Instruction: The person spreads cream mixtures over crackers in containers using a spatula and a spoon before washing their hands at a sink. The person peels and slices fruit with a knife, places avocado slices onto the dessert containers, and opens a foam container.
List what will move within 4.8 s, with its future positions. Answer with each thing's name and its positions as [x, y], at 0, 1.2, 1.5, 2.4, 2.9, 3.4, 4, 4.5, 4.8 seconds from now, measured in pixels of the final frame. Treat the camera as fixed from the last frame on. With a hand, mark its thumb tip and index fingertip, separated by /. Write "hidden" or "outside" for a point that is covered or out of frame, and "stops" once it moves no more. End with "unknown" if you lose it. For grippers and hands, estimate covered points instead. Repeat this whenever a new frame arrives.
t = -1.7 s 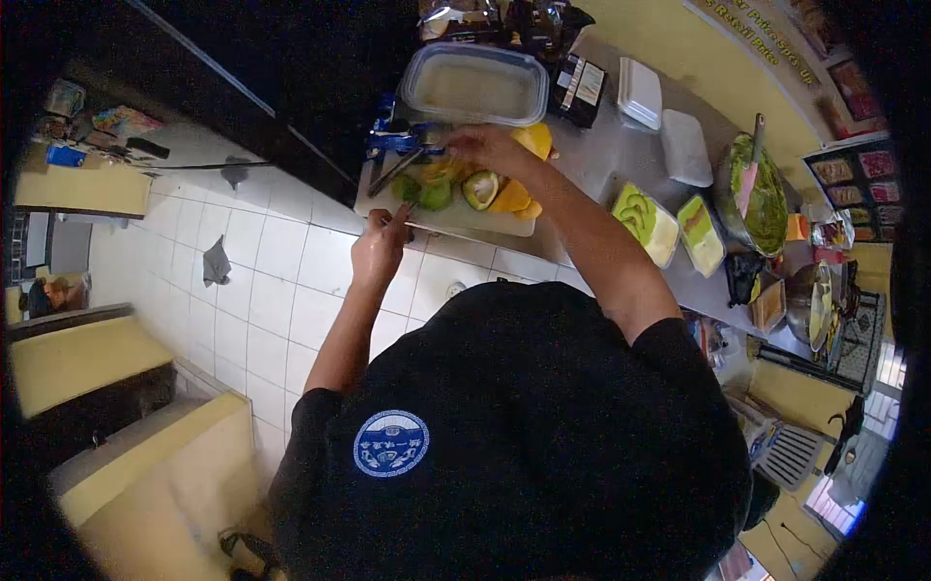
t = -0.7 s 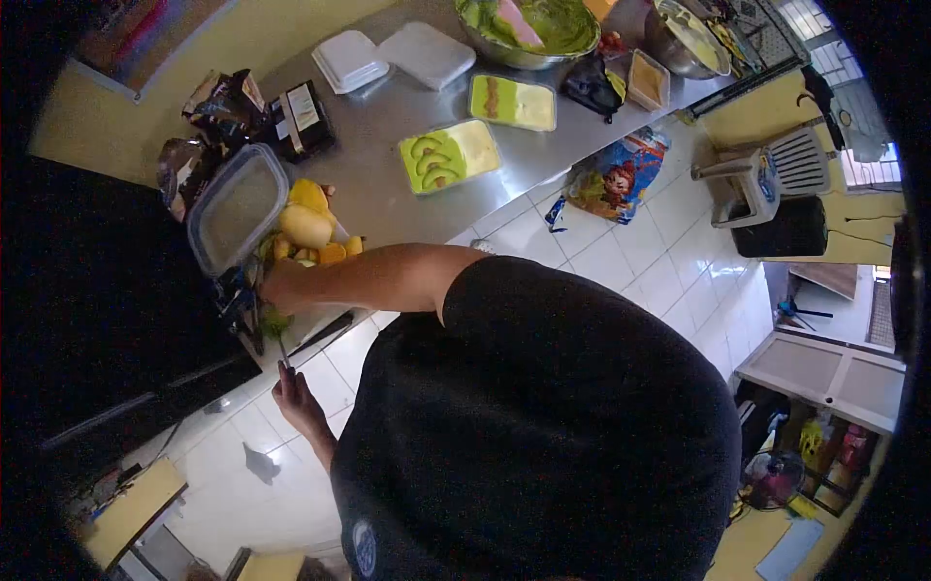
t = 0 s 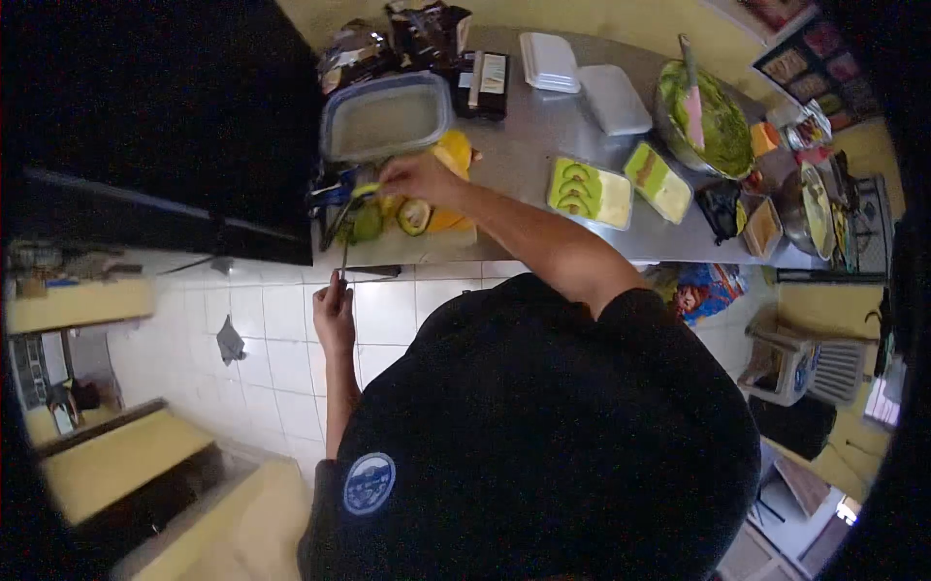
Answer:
small kitchen knife: [343, 261] [431, 211] [416, 220] [345, 245] [333, 252] [336, 245] [344, 240] [350, 249] [355, 252]
avocado slice: [365, 189] [660, 167] [642, 174] stops
avocado slice: hidden hidden hidden hidden hidden hidden hidden [361, 227] [350, 197]
left hand: [349, 292]/[336, 271] [442, 238]/[433, 216] [420, 242]/[411, 229] [350, 276]/[344, 257] [337, 281]/[332, 260] [340, 265]/[337, 245] [344, 268]/[344, 249] [350, 273]/[352, 254] [354, 278]/[356, 257]
right hand: [387, 193]/[384, 185] [672, 174]/[675, 167] [717, 207]/[721, 203] [415, 242]/[403, 202] [362, 236]/[367, 208] [364, 238]/[371, 211] [369, 242]/[373, 214] [364, 240]/[356, 223] [355, 200]/[357, 196]

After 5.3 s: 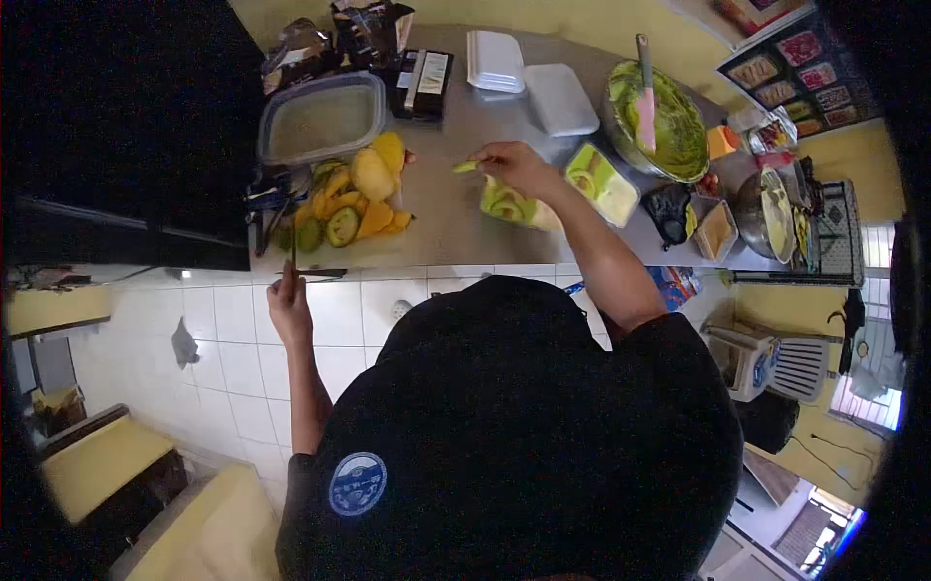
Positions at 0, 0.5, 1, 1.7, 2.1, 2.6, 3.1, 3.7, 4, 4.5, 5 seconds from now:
small kitchen knife: [292, 253] [343, 201] [287, 244] [281, 246] [285, 242] [286, 259] [290, 205] hidden hidden hidden hidden
avocado slice: [465, 166] [585, 163] stops
avocado slice: hidden hidden hidden hidden hidden [300, 219] [459, 150] [602, 163] [609, 155] [630, 180] [628, 178]
left hand: [301, 281]/[291, 263] [350, 230]/[337, 208] [295, 262]/[286, 247] [283, 272]/[280, 255] [287, 273]/[285, 251] [290, 280]/[289, 260] [304, 228]/[294, 201] [407, 220]/[400, 193] [452, 218]/[445, 200] [587, 168]/[593, 162] [601, 163]/[606, 158]
right hand: [481, 167]/[476, 160] [597, 167]/[595, 160] [542, 148]/[540, 138] [312, 242]/[314, 215] [312, 244]/[314, 215] [300, 233]/[295, 218] [469, 154]/[464, 147] [611, 161]/[606, 155] [626, 162]/[620, 153] [649, 194]/[645, 184] [648, 191]/[644, 181]

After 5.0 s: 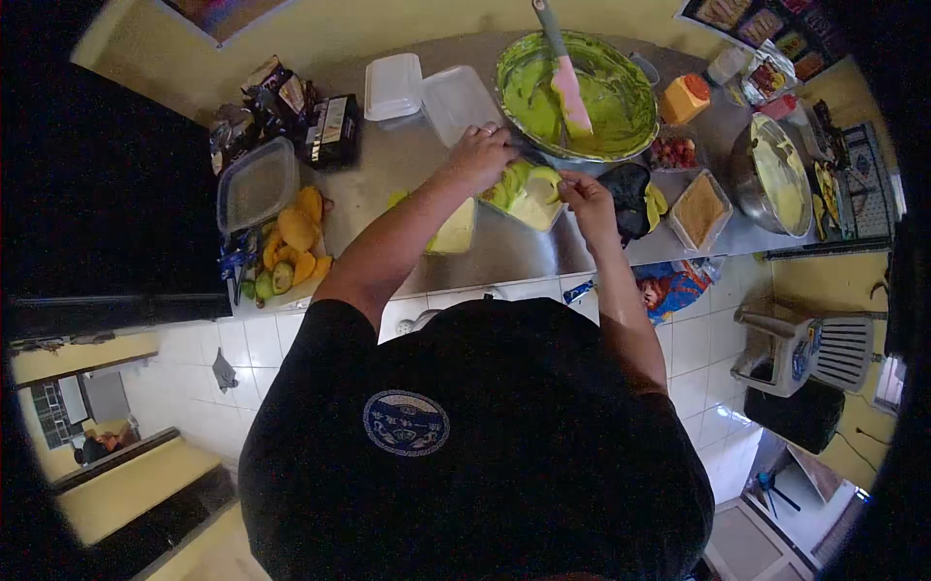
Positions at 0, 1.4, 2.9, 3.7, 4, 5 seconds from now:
avocado slice: [544, 173] [508, 183] stops
colorful printed plastic bag: [669, 289] [669, 289] [669, 289] [697, 293] [684, 313] [684, 303]
left hand: [502, 165]/[510, 157] [476, 189]/[492, 181] [541, 393]/[543, 384] [708, 282]/[710, 275] [696, 336]/[698, 329] [643, 291]/[636, 289]
right hand: [562, 185]/[558, 173] [582, 186]/[583, 165] [678, 399]/[690, 385] [743, 354]/[746, 349] [704, 317]/[699, 319] [705, 299]/[708, 289]

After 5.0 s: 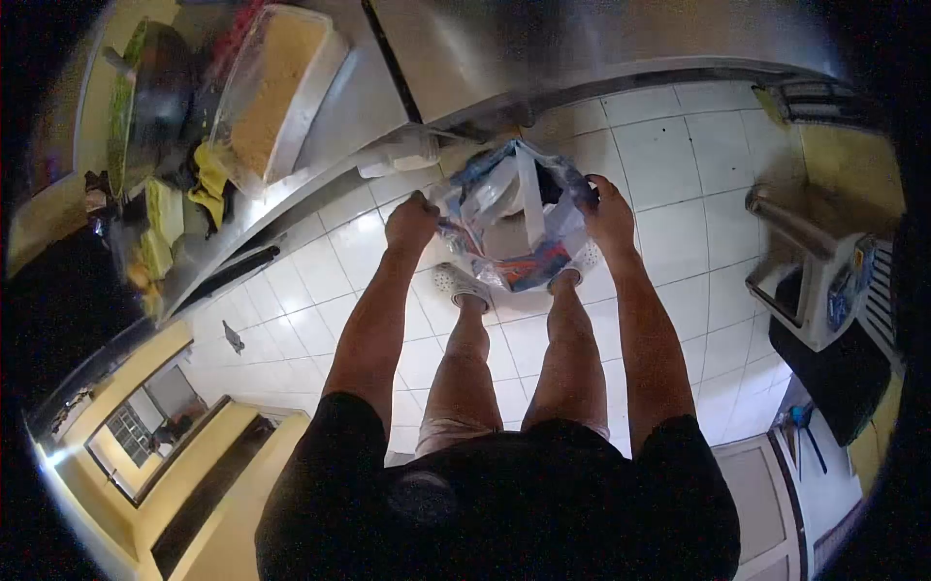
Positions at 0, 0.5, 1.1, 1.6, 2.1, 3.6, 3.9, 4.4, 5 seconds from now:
small kitchen knife: hidden hidden hidden hidden hidden hidden hidden [126, 322] [105, 331]
colorful printed plastic bag: [512, 216] [496, 192] [460, 186] stops
white foam clamshell container with flan: hidden hidden hidden [390, 203] [231, 362] [138, 272] [126, 282] [120, 267] [120, 253]
left hand: [433, 206]/[423, 205] [433, 188]/[416, 187] [401, 165]/[411, 157] [352, 219]/[355, 210] [161, 376]/[159, 342] [126, 320]/[129, 312] [152, 307]/[152, 302] [128, 324]/[131, 323] [120, 345]/[105, 333]
right hand: [585, 197]/[594, 176] [569, 202]/[596, 179] [647, 375]/[669, 368] [539, 303]/[557, 278] [183, 401]/[191, 382] [116, 296]/[129, 291] [111, 301]/[123, 296] [101, 292]/[113, 283] [95, 282]/[104, 269]

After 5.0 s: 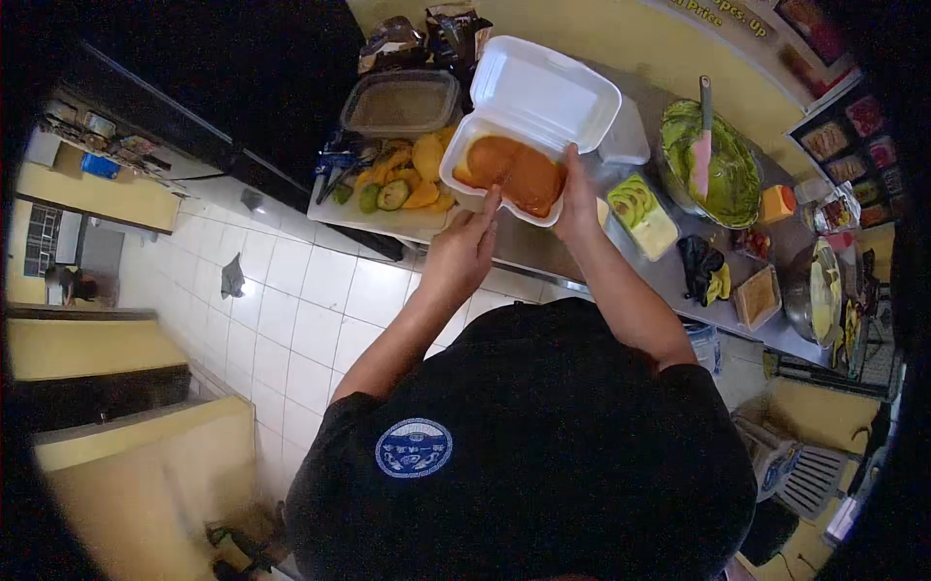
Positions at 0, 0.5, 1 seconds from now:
small kitchen knife: [498, 184] [497, 186] [482, 224]
left hand: [492, 230]/[497, 187] [492, 231]/[495, 191] [465, 261]/[468, 226]

